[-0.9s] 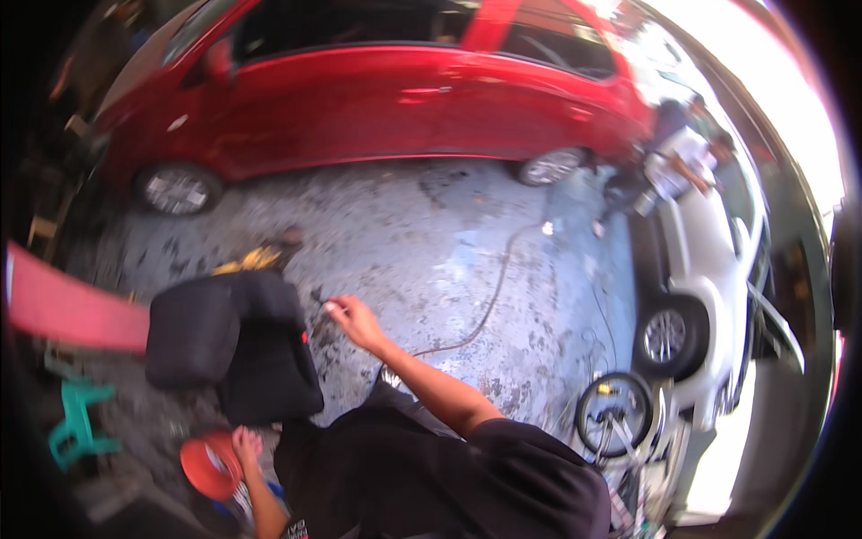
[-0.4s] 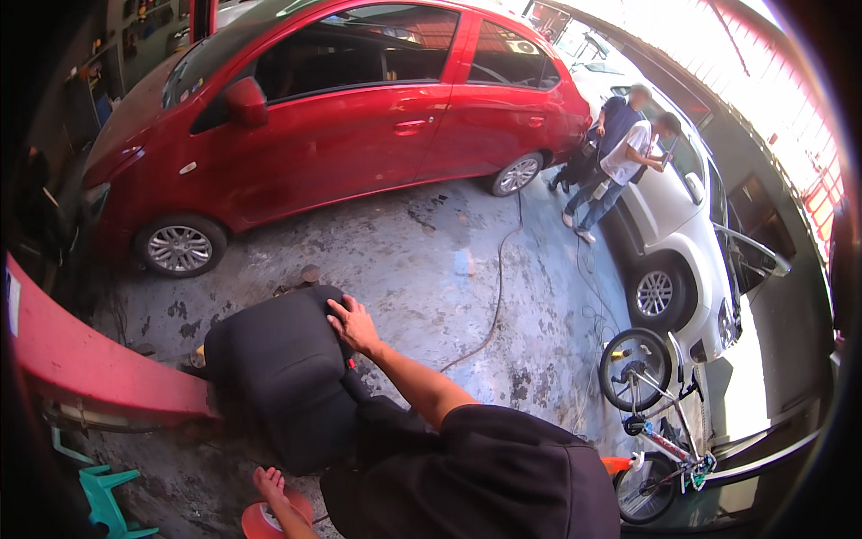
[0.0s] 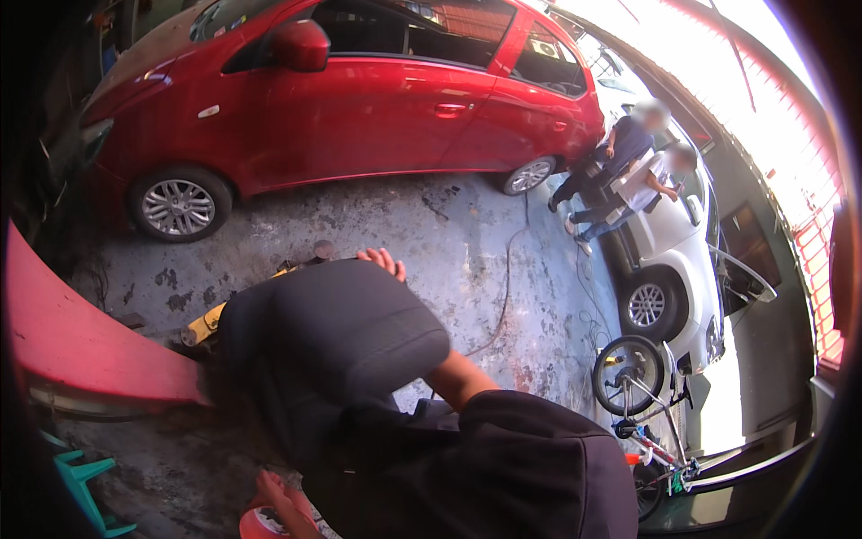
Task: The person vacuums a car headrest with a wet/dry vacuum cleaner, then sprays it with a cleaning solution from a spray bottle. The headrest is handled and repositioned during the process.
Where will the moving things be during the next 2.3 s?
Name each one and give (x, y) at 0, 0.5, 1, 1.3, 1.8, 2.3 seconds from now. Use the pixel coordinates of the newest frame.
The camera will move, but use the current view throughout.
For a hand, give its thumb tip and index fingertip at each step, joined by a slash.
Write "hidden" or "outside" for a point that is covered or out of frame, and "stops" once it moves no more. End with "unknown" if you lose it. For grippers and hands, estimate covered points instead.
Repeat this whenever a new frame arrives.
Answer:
black car seat with headrest: (310, 348) (313, 327) (285, 325) (282, 319) (284, 293) (300, 293)
left hand: (261, 470)/(265, 471) (252, 418)/(254, 424) (254, 396)/(258, 406) (253, 396)/(258, 405) (279, 408)/(265, 411) (319, 525)/(305, 522)
right hand: (357, 270)/(364, 250) (378, 266)/(378, 248) (389, 219)/(385, 207) (354, 180)/(349, 175) (336, 182)/(339, 174) (393, 319)/(394, 304)

